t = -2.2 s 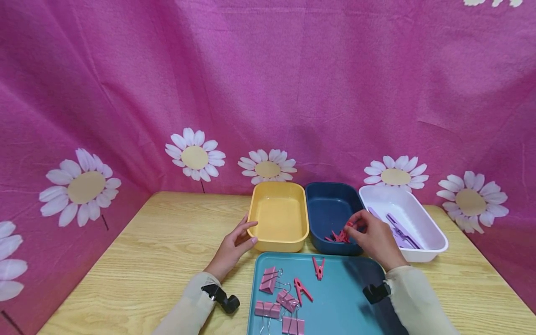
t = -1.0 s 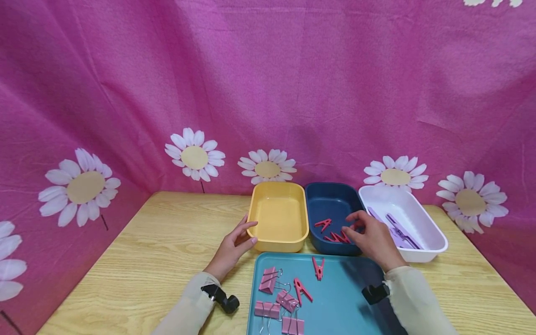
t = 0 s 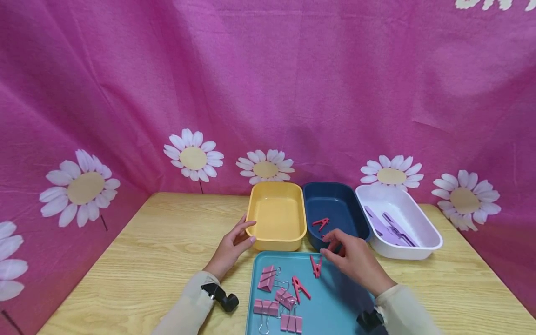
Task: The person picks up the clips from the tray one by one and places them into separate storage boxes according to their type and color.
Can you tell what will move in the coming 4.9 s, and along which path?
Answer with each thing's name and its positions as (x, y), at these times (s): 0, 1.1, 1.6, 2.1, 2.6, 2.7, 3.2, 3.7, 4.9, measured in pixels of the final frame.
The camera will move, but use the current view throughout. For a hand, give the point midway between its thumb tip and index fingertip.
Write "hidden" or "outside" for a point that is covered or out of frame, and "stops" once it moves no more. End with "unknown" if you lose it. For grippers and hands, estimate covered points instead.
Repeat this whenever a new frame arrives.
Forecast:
red clothespin: (317, 267) (315, 266) (314, 265) (311, 265) (309, 263) (309, 262) (308, 259) (310, 239) (336, 210)
right hand: (323, 243) (314, 264) (314, 265) (316, 265) (315, 263) (315, 263) (314, 258) (316, 240) (339, 212)

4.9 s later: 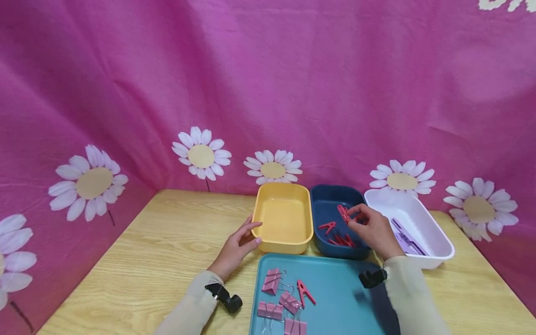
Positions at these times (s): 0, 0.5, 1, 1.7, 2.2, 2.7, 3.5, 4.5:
red clothespin: (344, 214) (356, 216) (358, 217) (352, 239) stops
right hand: (347, 216) (358, 217) (361, 219) (361, 219) (358, 215) (335, 228) (306, 266) (299, 291)

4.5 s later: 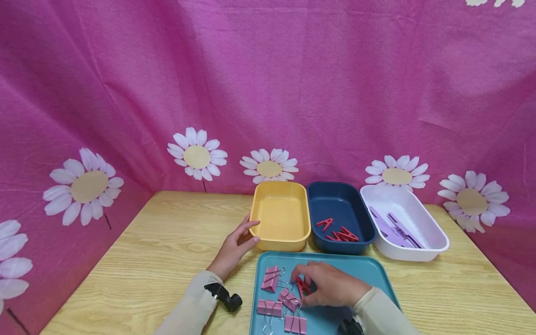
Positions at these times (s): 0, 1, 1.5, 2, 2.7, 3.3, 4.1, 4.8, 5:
red clothespin: (303, 288) (304, 282) (310, 264) (325, 239) (344, 231) (340, 234) (327, 235) stops
right hand: (297, 288) (300, 283) (305, 263) (320, 238) (338, 227) (339, 227) (336, 228) (304, 242) (292, 248)

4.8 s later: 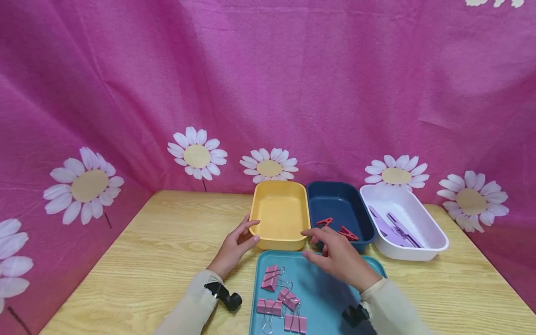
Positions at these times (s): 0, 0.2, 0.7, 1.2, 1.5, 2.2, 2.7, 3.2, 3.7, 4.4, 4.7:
pink binder clip: (271, 278) (271, 278) (271, 278) (269, 278) (269, 277) (268, 267) (274, 239) (282, 225) (281, 223) (277, 229) (277, 229)
right hand: (304, 241) (292, 248) (272, 262) (266, 274) (267, 275) (267, 262) (271, 236) (277, 223) (277, 217) stops

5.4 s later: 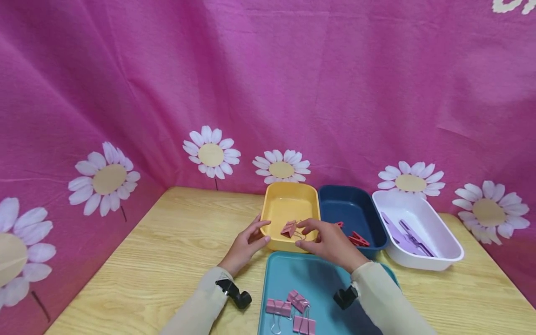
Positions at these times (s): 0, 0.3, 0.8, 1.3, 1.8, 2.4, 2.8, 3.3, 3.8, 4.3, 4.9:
pink binder clip: (298, 301) (298, 301) (298, 301) (298, 301) (296, 298) (297, 294) (299, 283) (303, 272) (305, 245) (307, 226) (306, 218)
right hand: (298, 234) (301, 248) (299, 275) (294, 291) (295, 294) (297, 293) (297, 281) (301, 268) (304, 244) (306, 226) (304, 217)

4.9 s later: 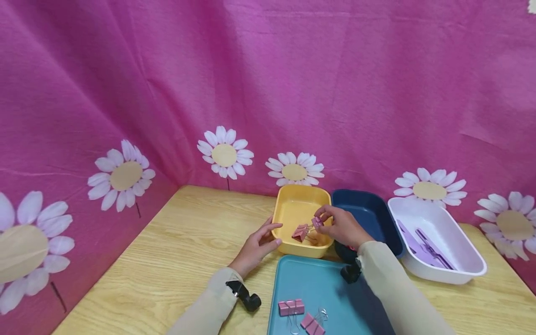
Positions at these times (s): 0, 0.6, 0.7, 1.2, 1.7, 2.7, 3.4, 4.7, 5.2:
right hand: (317, 221) (315, 219) (316, 219) (318, 219) (321, 232) (304, 273) (297, 298) (295, 302) (294, 296)

